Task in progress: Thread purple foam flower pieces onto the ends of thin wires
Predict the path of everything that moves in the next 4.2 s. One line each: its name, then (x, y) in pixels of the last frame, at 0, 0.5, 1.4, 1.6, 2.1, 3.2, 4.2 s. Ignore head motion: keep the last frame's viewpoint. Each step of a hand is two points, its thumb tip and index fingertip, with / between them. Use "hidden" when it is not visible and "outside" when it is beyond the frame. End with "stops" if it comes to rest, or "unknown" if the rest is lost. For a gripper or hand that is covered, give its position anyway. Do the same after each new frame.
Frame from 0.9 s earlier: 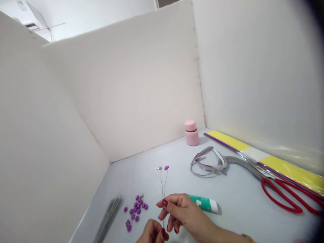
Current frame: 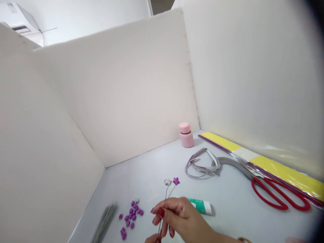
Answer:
thin wire tipped with a purple star: (165, 209) (182, 211) (123, 188) (126, 188) (127, 187) (121, 201) (121, 201)
thin wire tipped with a silver star: (164, 208) (181, 214) (122, 188) (125, 188) (127, 187) (120, 202) (120, 202)
bundle of gray wires: (101, 231) (101, 231) hidden hidden hidden outside outside
right hand: (157, 208)/(151, 217) (172, 213)/(159, 215) (162, 208)/(161, 214) (163, 211)/(163, 216) (163, 217)/(162, 222) (162, 236)/outside outside

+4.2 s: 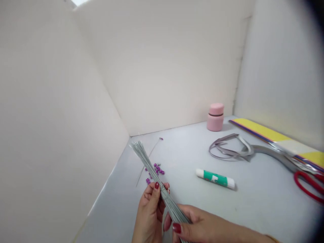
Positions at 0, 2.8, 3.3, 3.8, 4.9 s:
bundle of gray wires: (166, 196) (221, 181) (214, 175) (229, 169) (216, 175)
left hand: (161, 183)/(159, 186) (169, 191)/(165, 193) unknown
right hand: (176, 228)/(172, 232) (201, 199)/(194, 209) (202, 202)/(197, 208) (208, 187)/(203, 195) (200, 186)/(203, 194)

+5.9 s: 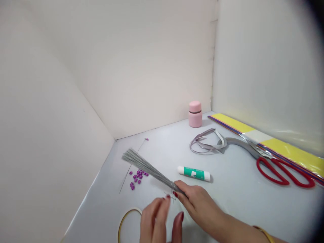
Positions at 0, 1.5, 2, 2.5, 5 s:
bundle of gray wires: (170, 184) (174, 183) (173, 187) (174, 186) (154, 228)
right hand: (176, 192)/(177, 198) (172, 199)/(179, 200) (172, 202)/(180, 205) (171, 205)/(179, 204) (176, 219)/(175, 214)

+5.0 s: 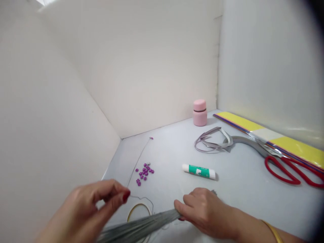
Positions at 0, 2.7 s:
bundle of gray wires: (159, 220) (101, 206)
left hand: (126, 195)/(122, 202) (102, 196)/(106, 198)
right hand: (181, 212)/(179, 208) (162, 225)/(163, 234)

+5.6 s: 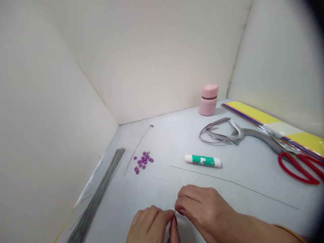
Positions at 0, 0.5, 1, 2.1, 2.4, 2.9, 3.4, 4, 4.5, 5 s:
roll of white tape: hidden hidden (127, 215) (128, 207) stops
small piece of white tape: hidden (180, 177) (176, 183) (179, 178) hidden hidden hidden (176, 180) (177, 186) hidden
right hand: (186, 207)/(181, 219) (180, 173)/(181, 181) (174, 183)/(176, 184) (180, 178)/(181, 182) (179, 185)/(179, 188) (178, 181)/(178, 184) (178, 187)/(177, 191) (178, 182)/(177, 184) (178, 187)/(177, 189) (179, 193)/(173, 183)

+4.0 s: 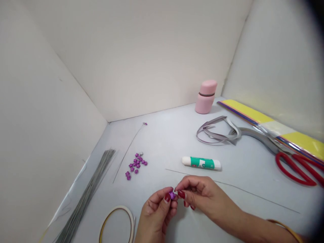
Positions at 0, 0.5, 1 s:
small piece of white tape: (175, 191) (176, 198) hidden
right hand: (179, 193)/(176, 196) (179, 199)/(177, 202) (180, 207)/(171, 195)

